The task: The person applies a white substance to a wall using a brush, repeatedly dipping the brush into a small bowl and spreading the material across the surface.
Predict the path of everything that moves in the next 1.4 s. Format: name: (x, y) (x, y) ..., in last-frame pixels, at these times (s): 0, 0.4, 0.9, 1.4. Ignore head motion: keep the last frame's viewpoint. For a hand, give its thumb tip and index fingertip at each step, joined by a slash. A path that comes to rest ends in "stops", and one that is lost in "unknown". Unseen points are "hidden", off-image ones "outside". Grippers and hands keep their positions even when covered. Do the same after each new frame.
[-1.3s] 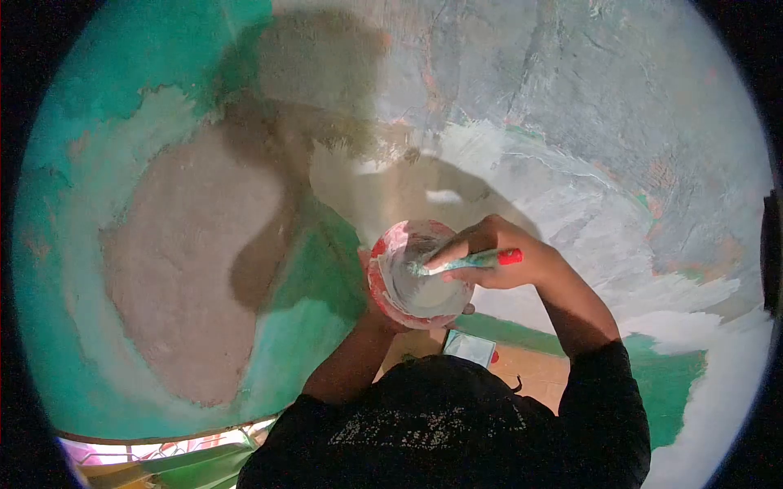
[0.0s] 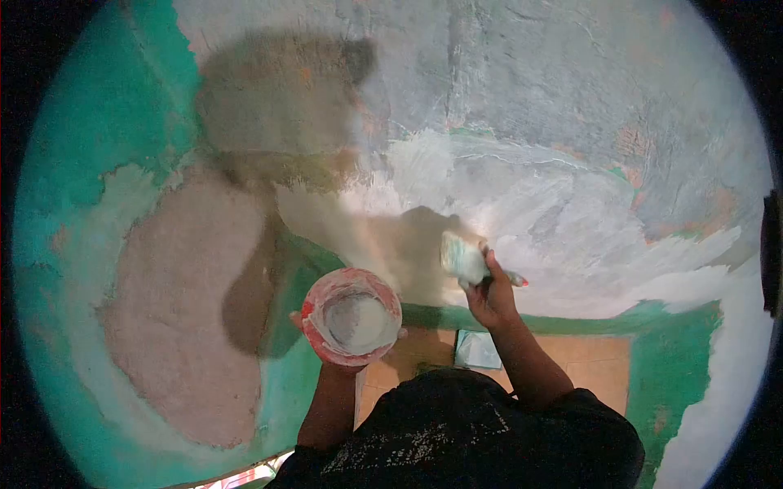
paintbrush with red-tipped green handle: (480, 264) (473, 230) stops
right hand: (495, 253)/(475, 245) (463, 223)/(462, 212) (461, 231)/(457, 221) (456, 229)/(464, 211)

